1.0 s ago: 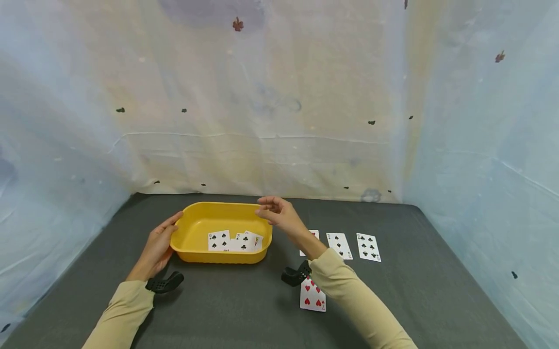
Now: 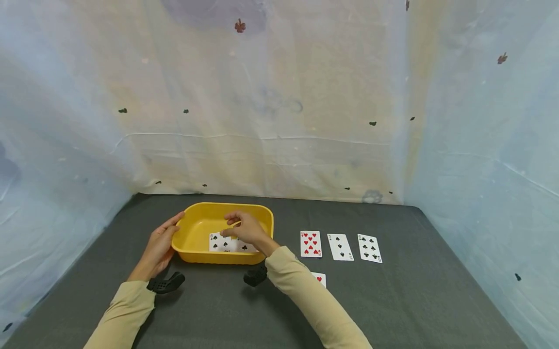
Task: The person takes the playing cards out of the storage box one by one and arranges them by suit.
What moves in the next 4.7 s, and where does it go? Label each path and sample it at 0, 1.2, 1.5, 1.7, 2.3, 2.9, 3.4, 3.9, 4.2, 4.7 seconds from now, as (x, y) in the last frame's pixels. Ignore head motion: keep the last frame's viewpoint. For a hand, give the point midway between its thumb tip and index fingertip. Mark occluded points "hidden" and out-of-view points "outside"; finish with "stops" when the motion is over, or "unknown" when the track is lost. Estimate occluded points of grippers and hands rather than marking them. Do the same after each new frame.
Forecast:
six of spades playing card: (220, 243) (219, 243) (216, 242) (213, 242) (213, 239) (216, 230) (217, 226) (223, 220) (228, 218) (237, 217)
right hand: (218, 227) (216, 240) (214, 240) (214, 239) (213, 235) (216, 225) (220, 221) (226, 216) (232, 214) (242, 213)

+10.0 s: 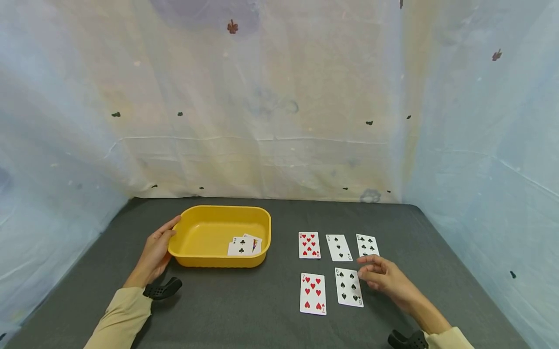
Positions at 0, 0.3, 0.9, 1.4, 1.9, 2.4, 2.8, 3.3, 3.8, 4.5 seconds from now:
right hand: (356, 269) (350, 262) (331, 253) (310, 242) (285, 231) (260, 220) (244, 221) (230, 229) (229, 237) (233, 245)

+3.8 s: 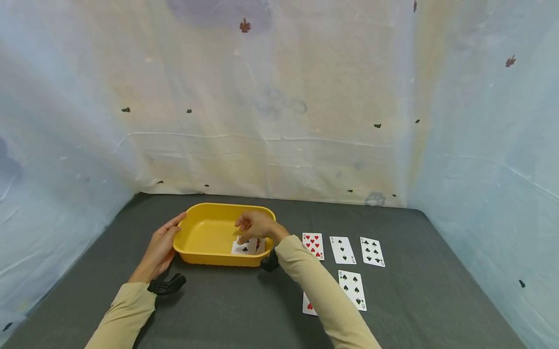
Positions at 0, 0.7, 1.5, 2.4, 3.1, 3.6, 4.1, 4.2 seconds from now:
three of clubs playing card: (245, 246) (243, 246) (235, 241) (231, 229) (243, 223) (247, 219) (262, 214) (266, 216)
right hand: (233, 235) (238, 244) (232, 233) (235, 217) (241, 213) (251, 213) (268, 209) (271, 210)

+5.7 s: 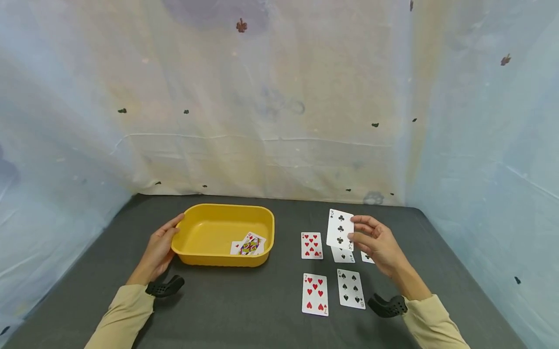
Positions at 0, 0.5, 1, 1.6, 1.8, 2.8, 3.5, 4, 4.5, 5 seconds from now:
three of clubs playing card: (341, 230) (374, 251) (381, 275) (383, 289) stops
right hand: (347, 229) (377, 248) (382, 270) (384, 284) (385, 284) (388, 279) (363, 257) (332, 244) (301, 235) (275, 227)

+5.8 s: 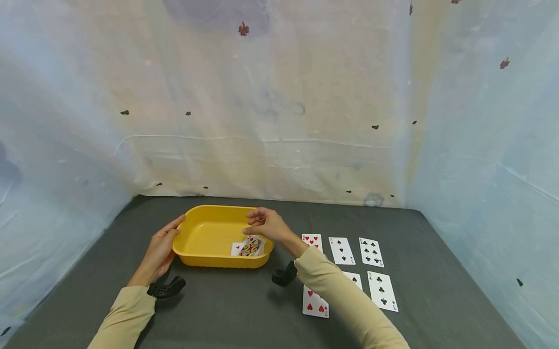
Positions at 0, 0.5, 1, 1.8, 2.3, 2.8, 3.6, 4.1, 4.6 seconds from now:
queen of diamonds playing card: (252, 247) (252, 247) (244, 248) (238, 244) (237, 241) (240, 239) (241, 229) (246, 223) (257, 225)
right hand: (240, 226) (236, 239) (237, 244) (226, 243) (230, 233) (234, 231) (234, 224) (247, 213) (255, 210)

